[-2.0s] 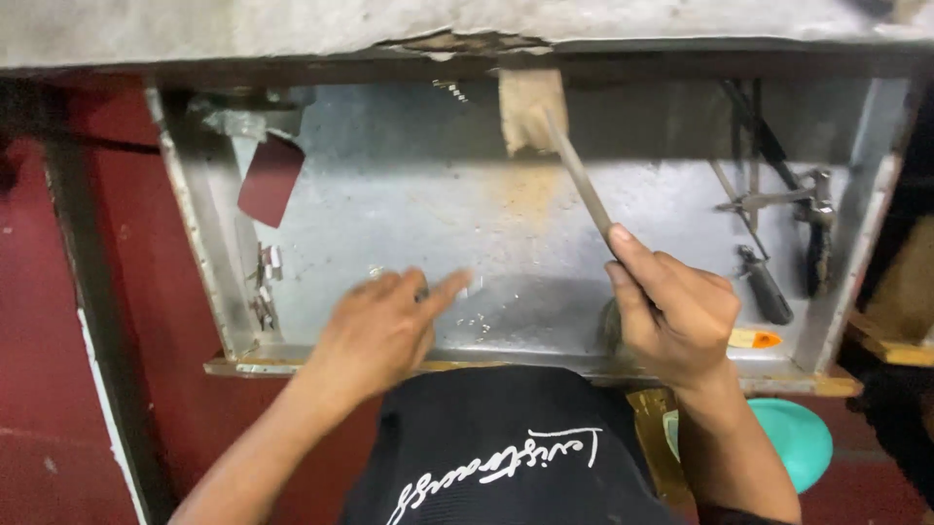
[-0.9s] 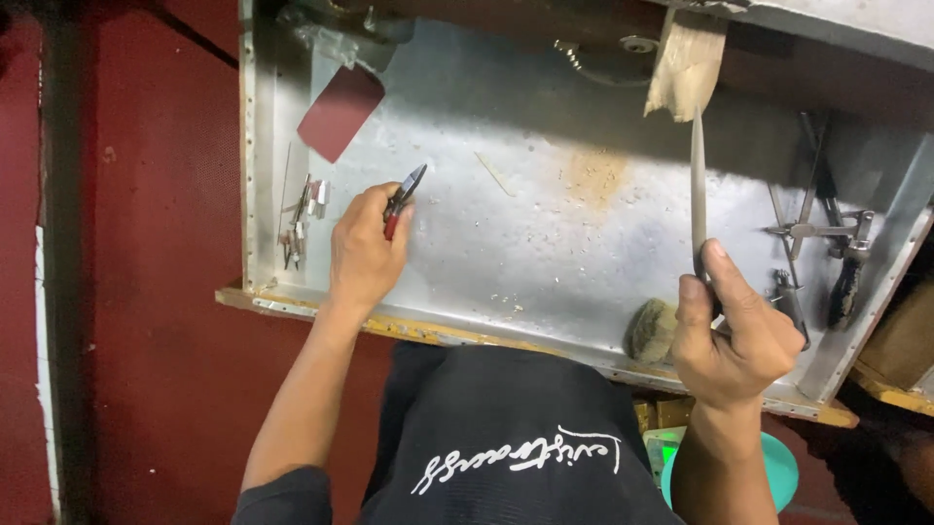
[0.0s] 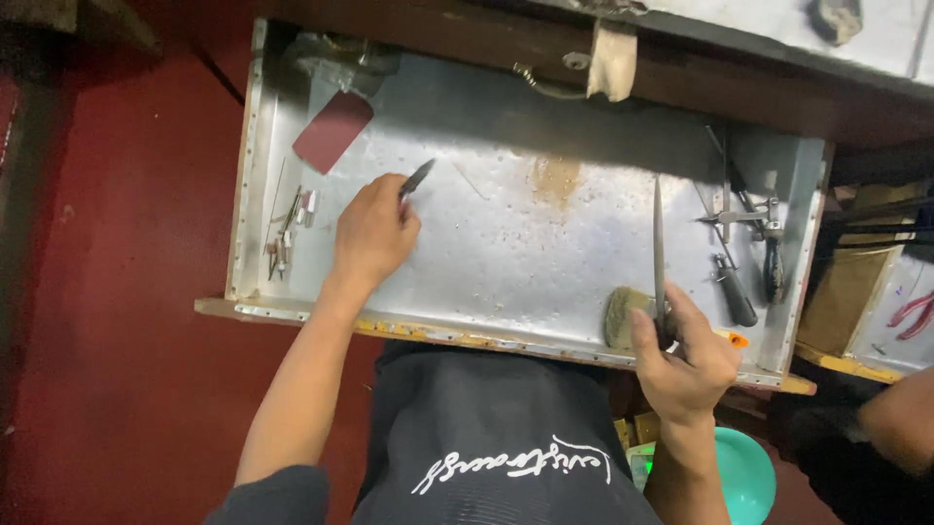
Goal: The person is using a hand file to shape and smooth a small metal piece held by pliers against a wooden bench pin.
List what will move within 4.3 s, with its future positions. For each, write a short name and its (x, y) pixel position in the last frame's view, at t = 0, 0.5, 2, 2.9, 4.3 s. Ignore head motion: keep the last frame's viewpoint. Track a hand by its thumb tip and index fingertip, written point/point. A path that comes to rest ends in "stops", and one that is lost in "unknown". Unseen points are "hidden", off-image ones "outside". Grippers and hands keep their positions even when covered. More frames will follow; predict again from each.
metal hand file: (658, 262) (579, 220) (631, 154) (614, 149) (611, 154)
red-handled pliers: (409, 188) (524, 195) (567, 203) (556, 107) (558, 102)
small metal piece: hidden (555, 229) (615, 183) (611, 99) (611, 98)
left hand: (406, 212)/(406, 192) (549, 222)/(546, 206) (553, 227)/(601, 176) (531, 101)/(609, 87) (532, 96)/(610, 88)
right hand: (651, 304)/(670, 281) (563, 236)/(570, 222) (619, 186)/(620, 178) (626, 197)/(633, 153) (620, 201)/(629, 161)

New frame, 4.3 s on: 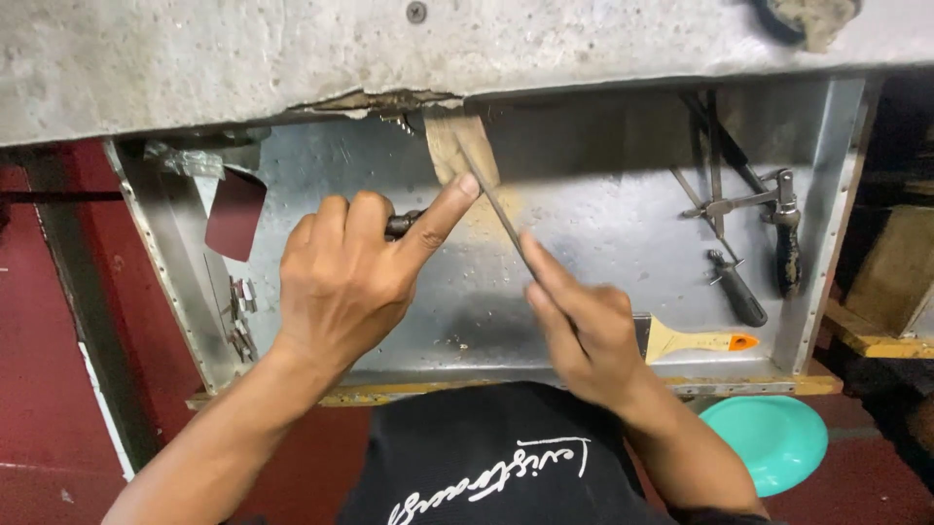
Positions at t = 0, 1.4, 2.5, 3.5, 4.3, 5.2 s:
metal hand file: (512, 235) (515, 240) (510, 248) (517, 240) (531, 219) (534, 223)
small metal piece: (480, 190) (471, 188) (468, 189) (469, 189) (470, 177) (444, 175)
left hand: (376, 217)/(471, 184) (348, 224)/(458, 174) (352, 222)/(454, 177) (373, 215)/(452, 173) (349, 221)/(451, 169) (419, 263)/(428, 169)
right hand: (533, 292)/(533, 244) (538, 288)/(537, 254) (535, 302)/(536, 268) (540, 295)/(546, 262) (555, 280)/(559, 250) (559, 281)/(563, 245)

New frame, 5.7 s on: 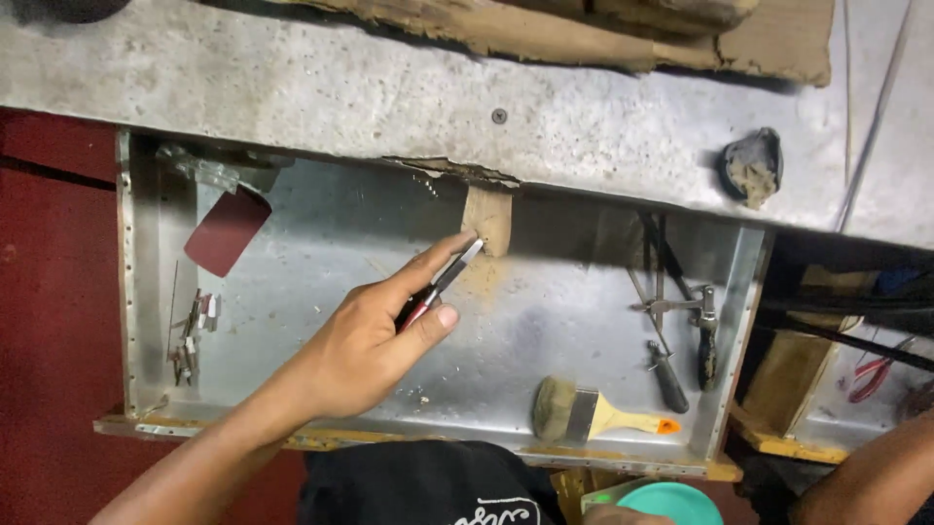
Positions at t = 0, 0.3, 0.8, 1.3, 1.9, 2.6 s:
metal hand file: (526, 293) (523, 295) (517, 300) (508, 271) (536, 278) (539, 299)
red-handled pliers: (439, 284) (440, 282) (414, 270) (421, 262) (445, 280) (440, 273)
left hand: (450, 313)/(469, 231) (451, 309)/(472, 230) (395, 266)/(477, 238) (382, 252)/(481, 232) (432, 308)/(463, 246) (422, 286)/(478, 237)

